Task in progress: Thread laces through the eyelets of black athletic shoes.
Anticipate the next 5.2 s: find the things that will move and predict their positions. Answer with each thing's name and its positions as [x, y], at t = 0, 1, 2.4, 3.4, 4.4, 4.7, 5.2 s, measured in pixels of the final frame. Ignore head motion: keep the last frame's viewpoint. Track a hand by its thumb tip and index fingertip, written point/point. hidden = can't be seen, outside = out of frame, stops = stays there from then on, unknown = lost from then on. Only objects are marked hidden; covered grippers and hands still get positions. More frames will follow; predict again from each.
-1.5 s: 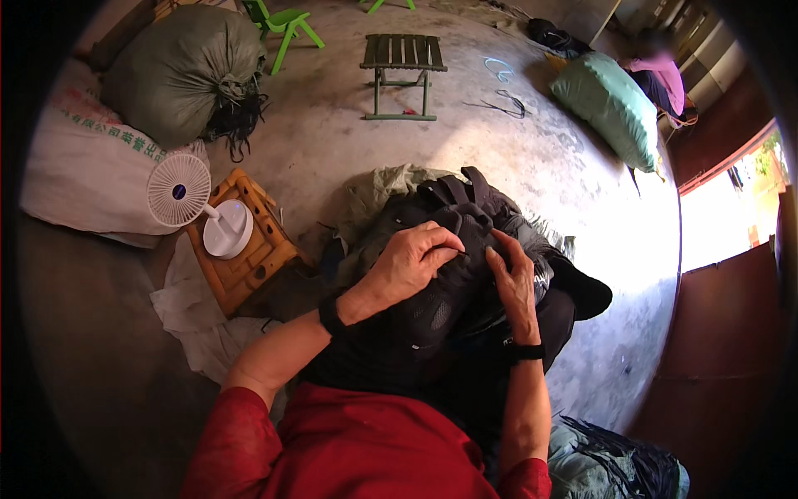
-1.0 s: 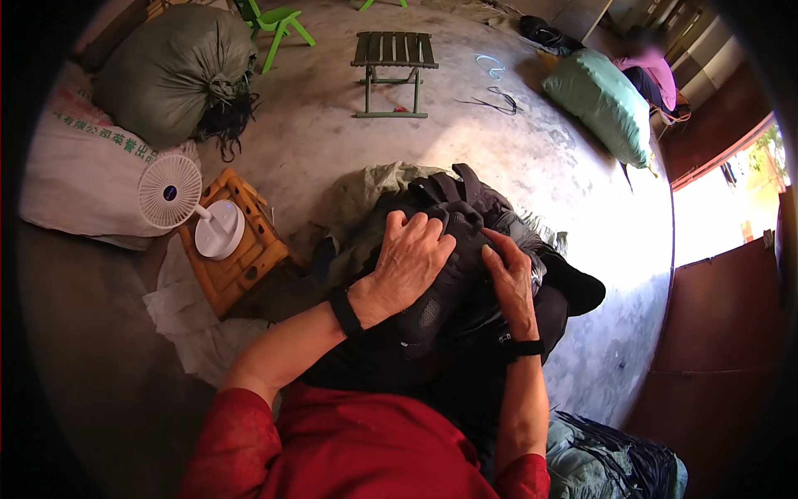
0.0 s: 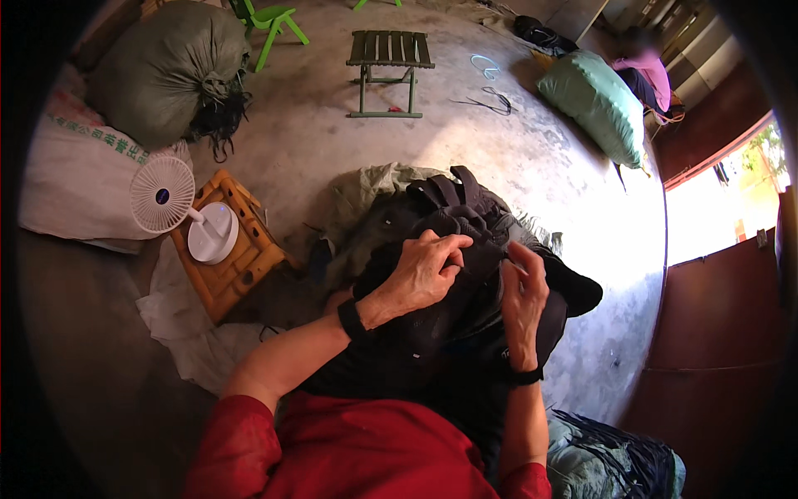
black athletic shoe: [451, 287] [436, 271] [433, 284] [443, 282] [445, 287] [446, 295] [440, 284]
black shoelace: [484, 247] [464, 265] [446, 264] [454, 273] [451, 273] [464, 277] [457, 267]
left hand: [452, 267]/[469, 241] [402, 238]/[412, 216] [251, 107]/[261, 99] [439, 238]/[440, 234] [435, 242]/[436, 238] [444, 258]/[443, 258] [440, 256]/[443, 252]
right hand: [500, 261]/[507, 245] [569, 328]/[572, 336] [591, 396]/[592, 387] [481, 297]/[479, 299] [482, 280]/[487, 285] [484, 278]/[490, 281] [490, 294]/[494, 279]

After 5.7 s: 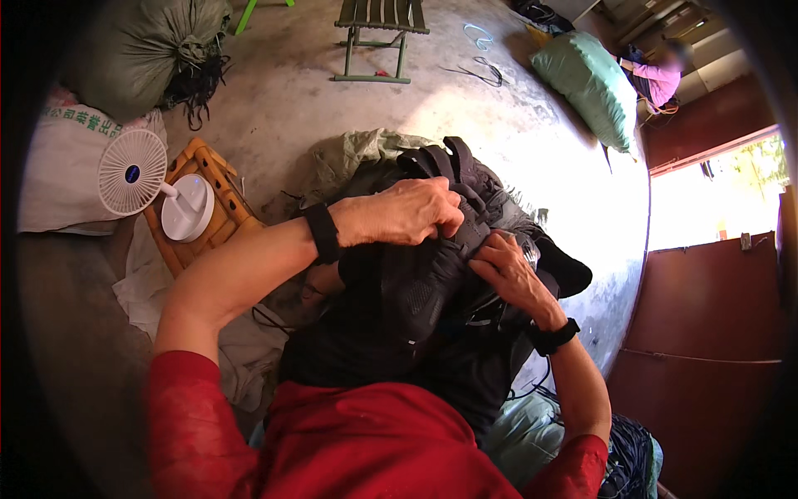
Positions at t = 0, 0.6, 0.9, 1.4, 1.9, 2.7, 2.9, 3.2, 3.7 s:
black athletic shoe: [433, 259] [421, 274] [414, 281] [426, 256] [423, 254] [431, 256] stops
black shoelace: [451, 247] [486, 243] [548, 227] [529, 268] [474, 249] [501, 268] [521, 273] [493, 260] [455, 220]
left hand: [436, 231]/[445, 230] [464, 266]/[463, 255] [485, 265]/[471, 248] [448, 231]/[465, 228] [417, 225]/[424, 212] [452, 230]/[461, 216] [452, 226]/[459, 216] [455, 235]/[457, 228] [459, 224]/[457, 218]
right hand: [474, 266]/[476, 262] [504, 237]/[492, 232] [626, 205]/[616, 193] [656, 291]/[651, 284] [501, 265]/[491, 259] [597, 248]/[582, 247] [673, 281]/[670, 267] [529, 272]/[520, 263] [467, 223]/[462, 210]

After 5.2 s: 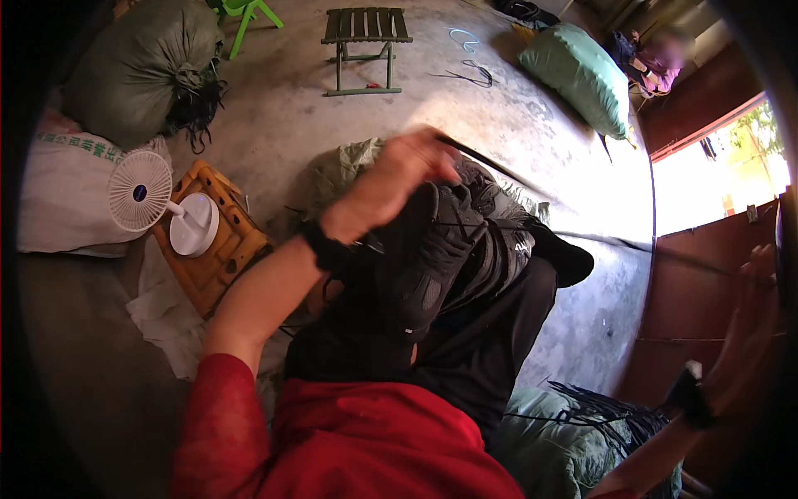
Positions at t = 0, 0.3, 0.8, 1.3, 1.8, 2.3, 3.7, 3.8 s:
black athletic shoe: [430, 253] [430, 253] [448, 248] [441, 248] [427, 242] [426, 258] stops
black shoelace: [536, 218] [480, 248] [454, 232] [466, 241] [463, 237] [480, 239] [504, 235] [504, 235]
left hand: [423, 158]/[433, 154] [289, 120]/[298, 122] [340, 158]/[346, 162] [442, 218]/[440, 209] [437, 213]/[435, 210] [452, 232]/[452, 229] [488, 242]/[495, 237] [489, 244]/[496, 240]
right hand: [754, 288]/[755, 267] [641, 337]/[641, 330] [504, 251]/[502, 255] [495, 252]/[502, 254] [493, 245]/[501, 252] [494, 250]/[501, 255] [498, 237]/[497, 229] [498, 236]/[497, 227]

